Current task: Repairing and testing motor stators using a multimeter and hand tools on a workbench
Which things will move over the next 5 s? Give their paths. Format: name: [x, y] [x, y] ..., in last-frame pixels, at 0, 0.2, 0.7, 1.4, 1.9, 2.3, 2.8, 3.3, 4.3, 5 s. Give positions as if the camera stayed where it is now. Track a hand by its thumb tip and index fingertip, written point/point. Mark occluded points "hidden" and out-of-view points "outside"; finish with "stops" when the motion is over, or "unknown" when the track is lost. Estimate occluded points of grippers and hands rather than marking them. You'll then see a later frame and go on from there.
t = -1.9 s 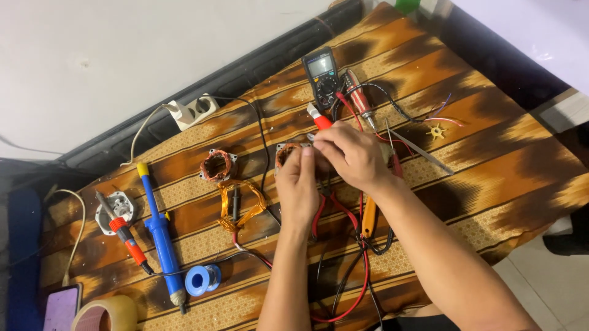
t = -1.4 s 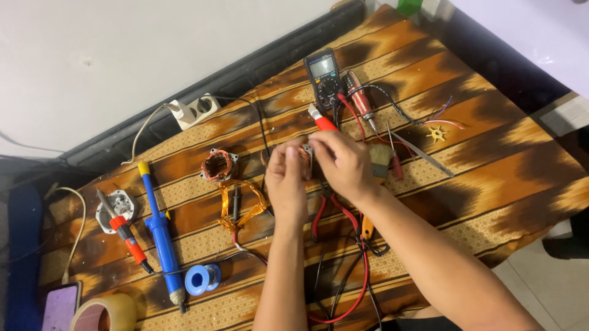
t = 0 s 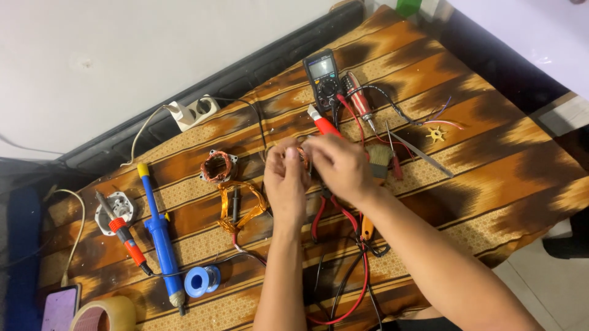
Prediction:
thin copper wire: [298, 147] [285, 150] [270, 146] [239, 164] [289, 154] [264, 163] [264, 171] [292, 151] [301, 147] [302, 146]
left hand: [287, 147]/[300, 149] [266, 150]/[290, 148] [226, 161]/[250, 172] [226, 163]/[251, 172] [271, 162]/[293, 164] [269, 172]/[268, 138] [220, 167]/[263, 138] [289, 158]/[283, 152] [299, 166]/[299, 166] [302, 163]/[296, 160]
right hand: [308, 147]/[303, 145] [298, 158]/[293, 158] [339, 115]/[336, 118] [358, 111]/[352, 113] [314, 137]/[310, 130] [331, 120]/[322, 122] [325, 123]/[317, 126] [323, 125]/[315, 126] [324, 127]/[312, 122] [323, 131]/[313, 124]

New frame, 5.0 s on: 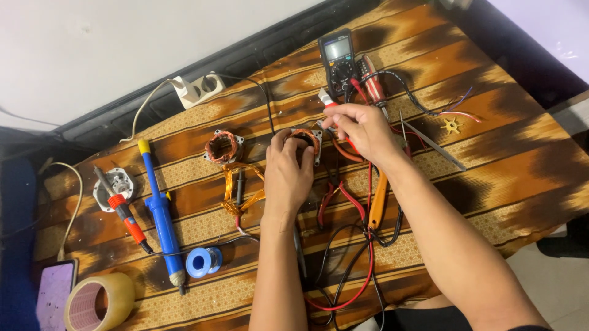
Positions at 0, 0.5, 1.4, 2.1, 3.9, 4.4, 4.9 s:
thin copper wire: [311, 131] [311, 132] [310, 132] [309, 110] [253, 119] [254, 114] [265, 113]
left hand: [311, 149]/[304, 146] [310, 150]/[304, 145] [299, 143]/[299, 143] [265, 135]/[324, 150] [261, 125]/[254, 122] [247, 116]/[259, 113] [257, 110]/[263, 110]
right hand: [334, 117]/[324, 110] [336, 119]/[324, 116] [323, 122]/[310, 115] [340, 108]/[339, 87] outside [312, 144]/[316, 150] [495, 71]/[494, 73]

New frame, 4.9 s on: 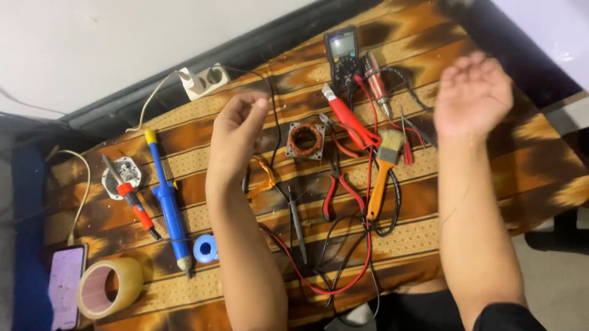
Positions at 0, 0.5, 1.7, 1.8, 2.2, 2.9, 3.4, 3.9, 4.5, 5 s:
thin copper wire: [269, 103] [276, 102] [294, 114] [299, 114] [302, 117] [324, 109] [351, 109] [361, 107] [318, 126] [326, 130]
left hand: [262, 100]/[267, 100] [271, 101]/[270, 98] [291, 116]/[296, 104] [292, 116]/[298, 103] [290, 121]/[294, 102] [297, 125]/[298, 110] [317, 134]/[303, 134] [307, 136]/[303, 130] [317, 133]/[308, 131] [321, 140]/[309, 130]
right hand: [484, 69]/[482, 70] [542, 70]/[537, 60] [414, 84]/[434, 49] [342, 105]/[332, 92] [329, 126]/[314, 124] [367, 92]/[356, 94] [403, 77]/[386, 80] [432, 69]/[415, 70] [325, 127]/[316, 122] [332, 124]/[335, 130]

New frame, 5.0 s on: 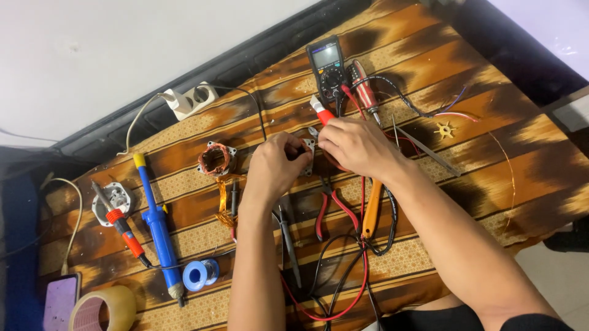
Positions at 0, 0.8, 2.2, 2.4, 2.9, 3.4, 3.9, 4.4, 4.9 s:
thin copper wire: [315, 147] [318, 138] [316, 142] [314, 140] [315, 137] [320, 129] [314, 128] [311, 127] [303, 133]
left hand: [309, 158]/[298, 148] [315, 146]/[313, 141] [314, 144]/[313, 142] [314, 143]/[313, 143] [311, 139]/[313, 141] [306, 138]/[304, 139] [304, 132]/[305, 130] [302, 125]/[308, 121] [289, 121]/[310, 112]
right hand: [320, 141]/[324, 146] [323, 130]/[318, 136] [320, 138]/[317, 139] [320, 138]/[316, 137] [322, 133]/[319, 135] [333, 119]/[331, 120] [325, 122]/[322, 119] [322, 128]/[316, 125] [308, 146]/[307, 137]

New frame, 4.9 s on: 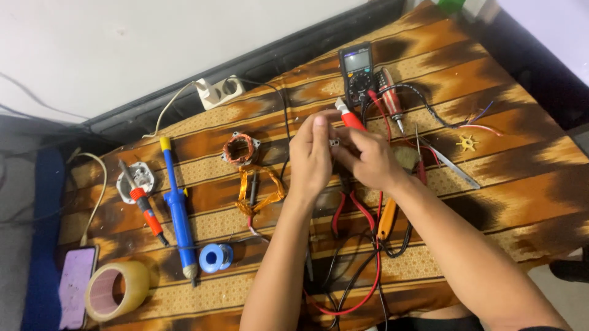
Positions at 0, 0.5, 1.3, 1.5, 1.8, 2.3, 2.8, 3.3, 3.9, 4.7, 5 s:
thin copper wire: [329, 131] [330, 153] [326, 133] [325, 129] [323, 120] [340, 121] [338, 123] [302, 123] [334, 113] [336, 131] [333, 117]
left hand: [319, 117]/[339, 111] [324, 161]/[320, 144] [338, 126]/[348, 124] [303, 119]/[338, 118] [292, 119]/[305, 134] [321, 120]/[328, 150] [336, 121]/[349, 118] [285, 119]/[301, 128] [309, 117]/[323, 136] [303, 118]/[326, 132] [308, 119]/[329, 136]
right hand: [330, 145]/[331, 136] [338, 142]/[334, 147] [351, 128]/[356, 143] [346, 138]/[346, 136] [370, 120]/[370, 124] [362, 118]/[366, 118] [341, 128]/[338, 128] [357, 128]/[354, 135] [371, 107]/[367, 106] [363, 125]/[358, 129] [368, 111]/[367, 109]

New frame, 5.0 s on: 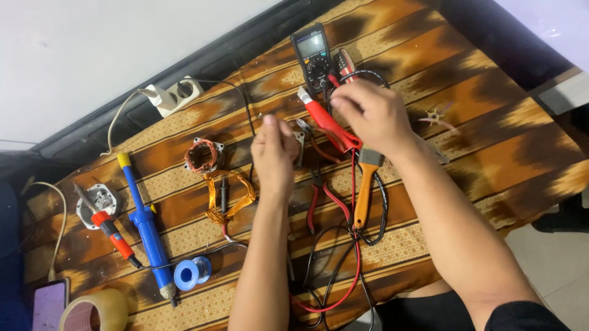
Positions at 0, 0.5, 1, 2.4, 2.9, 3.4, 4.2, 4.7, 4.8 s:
thin copper wire: [294, 112] [288, 127] [261, 132] [300, 110] [287, 127] [292, 119] [303, 119] [270, 127] [246, 136]
left hand: [268, 118]/[294, 133] [271, 115]/[297, 111] [244, 123]/[277, 117] [274, 116]/[295, 125] [263, 120]/[292, 132] [262, 116]/[291, 136] [292, 119]/[299, 117] [240, 124]/[275, 132] [237, 124]/[271, 138]
right hand: [330, 101]/[329, 100] [299, 132]/[295, 131] [311, 132]/[304, 127] [326, 101]/[323, 99] [318, 131]/[313, 134] [326, 116]/[322, 117] [313, 115]/[309, 112] [332, 122]/[325, 124] [343, 115]/[336, 116]

